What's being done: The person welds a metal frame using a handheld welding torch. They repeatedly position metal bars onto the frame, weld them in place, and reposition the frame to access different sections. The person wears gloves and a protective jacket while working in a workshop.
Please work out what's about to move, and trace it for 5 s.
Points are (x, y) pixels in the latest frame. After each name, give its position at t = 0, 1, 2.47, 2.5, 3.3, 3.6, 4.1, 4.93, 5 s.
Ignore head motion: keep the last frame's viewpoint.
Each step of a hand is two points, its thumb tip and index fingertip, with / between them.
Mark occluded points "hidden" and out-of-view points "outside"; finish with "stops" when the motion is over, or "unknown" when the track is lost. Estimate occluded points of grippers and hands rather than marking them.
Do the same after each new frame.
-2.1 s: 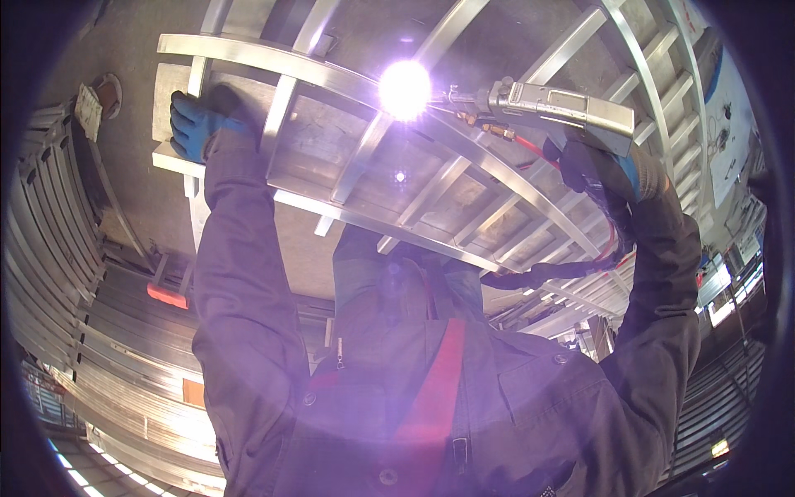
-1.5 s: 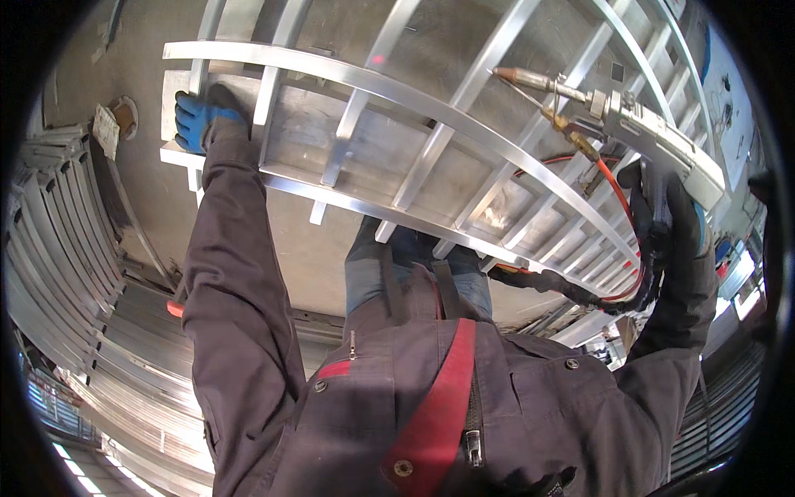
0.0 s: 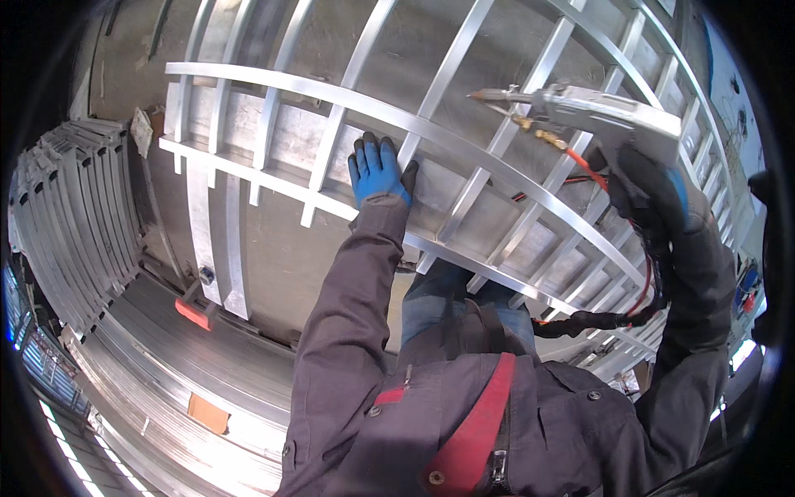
silver handheld welding torch: (594, 114) (526, 103) (534, 108) (537, 108) (629, 186) (634, 207) stops
left hand: (414, 165)/(385, 139) (414, 171)/(386, 140) (412, 170)/(384, 141) (412, 171)/(384, 141) (401, 160)/(375, 136) (396, 158)/(375, 136) stops
right hand: (627, 150)/(609, 162) (546, 126)/(540, 142) (551, 138)/(555, 150) (554, 138)/(556, 150) (642, 220)/(630, 216) (644, 234)/(633, 232) (637, 232)/(628, 230) stops

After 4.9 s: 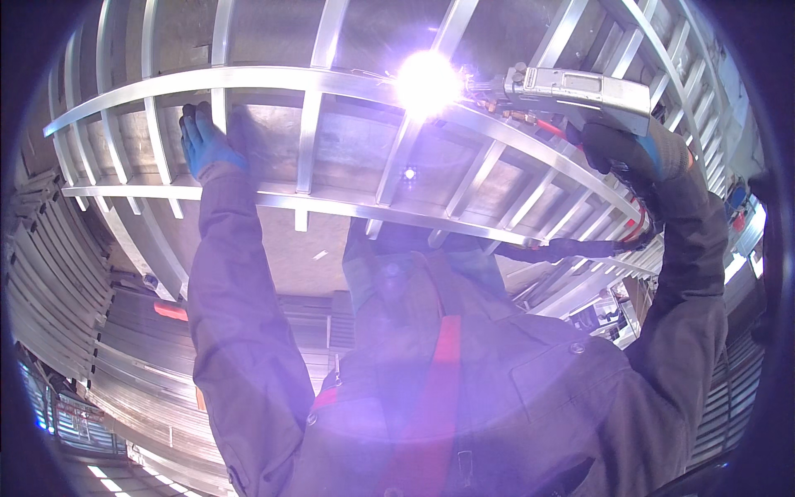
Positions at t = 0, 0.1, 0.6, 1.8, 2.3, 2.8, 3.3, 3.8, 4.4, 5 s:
silver handheld welding torch: (565, 91) (566, 91) (572, 98) (652, 376) (655, 364) (627, 387) (637, 378) (694, 321) (713, 223) (646, 167)
left hand: (234, 116)/(203, 101) (234, 115)/(202, 102) (234, 114)/(201, 102) (323, 195)/(306, 179) (406, 261)/(397, 246) (493, 254)/(492, 234) (515, 243)/(509, 218) (504, 188)/(492, 172) (461, 142)/(437, 123) (468, 143)/(446, 127)
right hand: (587, 135)/(577, 137) (587, 135)/(577, 137) (593, 144)/(584, 146) (638, 397)/(635, 376) (645, 384)/(637, 362) (619, 405)/(611, 382) (627, 396)/(621, 372) (685, 338)/(677, 322) (714, 262)/(698, 247) (657, 195)/(641, 189)

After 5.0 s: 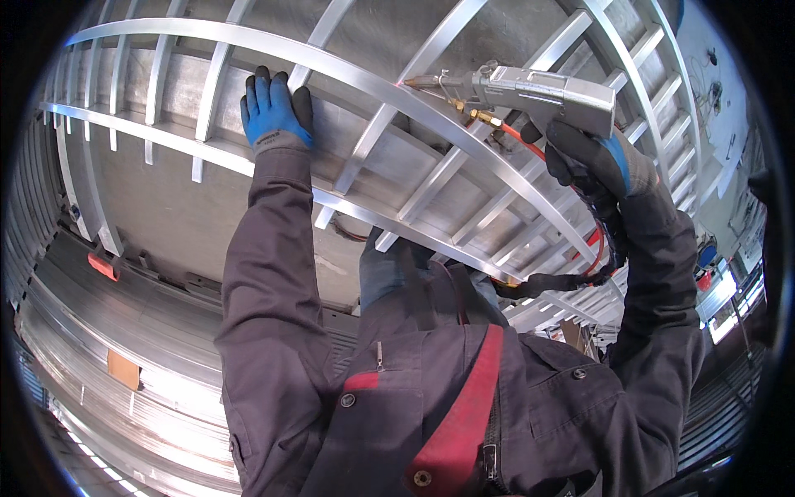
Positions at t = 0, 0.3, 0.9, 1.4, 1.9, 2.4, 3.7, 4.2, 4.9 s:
silver handheld welding torch: (532, 93) (528, 92) (528, 87) (535, 92) (603, 139) (646, 245) (550, 133) (626, 167) (537, 110)
left hand: (305, 89)/(284, 72) (305, 88)/(285, 72) (305, 89)/(284, 72) (304, 89)/(283, 71) (303, 89)/(283, 72) (342, 123)/(315, 100) (377, 118)/(348, 96) (380, 116)/(354, 92) (380, 116)/(355, 92)
right hand: (551, 130)/(535, 139) (546, 126)/(530, 134) (545, 125)/(536, 138) (548, 132)/(542, 143) (625, 183)/(602, 181) (636, 285)/(639, 268) (566, 171)/(549, 148) (585, 169)/(566, 149) (560, 149)/(539, 120)

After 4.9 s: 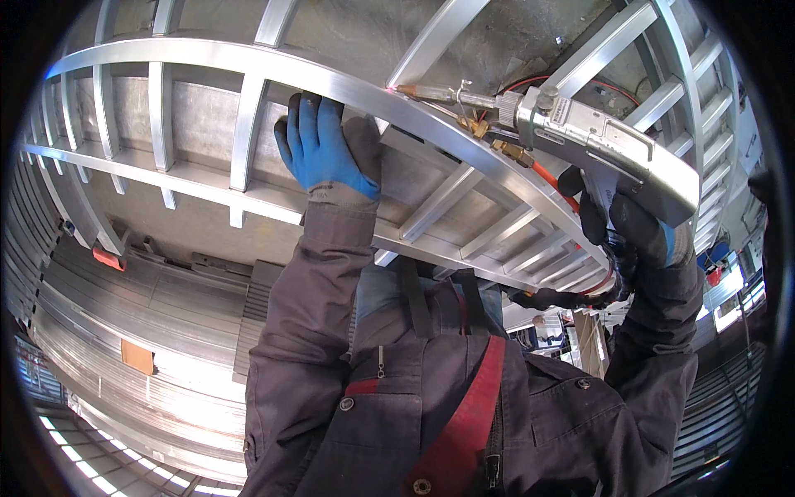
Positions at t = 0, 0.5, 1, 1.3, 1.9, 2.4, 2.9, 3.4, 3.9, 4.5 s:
silver handheld welding torch: (584, 137) (581, 131) (588, 132) (593, 134) (646, 180) (680, 293) (641, 361) (690, 329) (664, 252) (648, 241)
left hand: (370, 122)/(335, 91) (370, 124)/(334, 93) (377, 131)/(339, 97) (377, 128)/(340, 96) (356, 120)/(332, 94) (342, 96)/(331, 85) (311, 79)/(297, 70) (412, 138)/(396, 120) (399, 136)/(384, 120) (404, 140)/(393, 124)
right hand: (608, 203)/(583, 149) (606, 196)/(577, 161) (607, 193)/(578, 162) (615, 198)/(585, 169) (671, 259)/(637, 195) (667, 357)/(651, 304) (628, 395)/(623, 369) (668, 368)/(664, 340) (667, 290)/(649, 266) (657, 272)/(638, 256)

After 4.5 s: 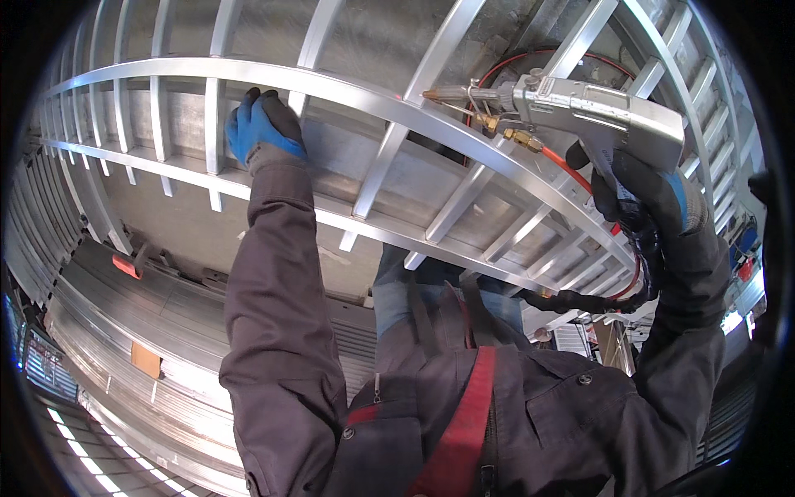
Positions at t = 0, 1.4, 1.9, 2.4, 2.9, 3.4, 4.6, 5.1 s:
silver handheld welding torch: (581, 113) (559, 104) (554, 96) (561, 100) (567, 107) (633, 160) (564, 124) (562, 116)
left hand: (280, 103)/(272, 92) (283, 104)/(273, 95) (279, 104)/(270, 95) (277, 103)/(269, 94) (274, 104)/(267, 95) (266, 106)/(265, 97) (270, 117)/(264, 106) (268, 115)/(266, 106)
right hand: (616, 155)/(586, 156) (587, 147)/(578, 162) (584, 140)/(569, 150) (586, 140)/(571, 147) (592, 147)/(576, 155) (646, 208)/(619, 188) (591, 167)/(565, 153) (593, 149)/(566, 152)

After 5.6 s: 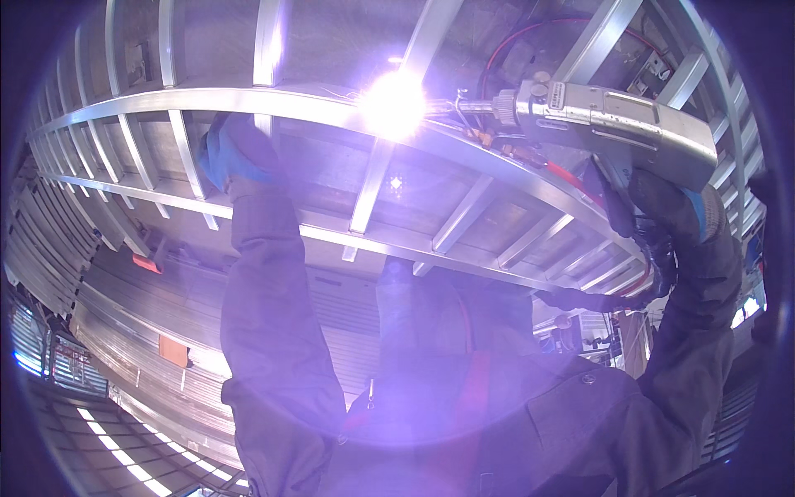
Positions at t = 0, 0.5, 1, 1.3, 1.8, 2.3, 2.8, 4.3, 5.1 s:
silver handheld welding torch: (594, 121) (623, 139) (644, 180) (632, 205) (611, 215) hidden (116, 40) (169, 30) (167, 38)
left hand: (248, 122)/(246, 107) (254, 125)/(248, 113) (250, 120)/(250, 114) (267, 121)/(258, 109) (277, 118)/(267, 105) stops
right hand: (622, 169)/(593, 167) (662, 195)/(619, 184) (674, 262)/(631, 203) (661, 292)/(618, 225) (640, 338)/(592, 252) (651, 491)/(619, 129) (70, 131)/(181, 78) (144, 48)/(222, 77) (141, 73)/(228, 87)

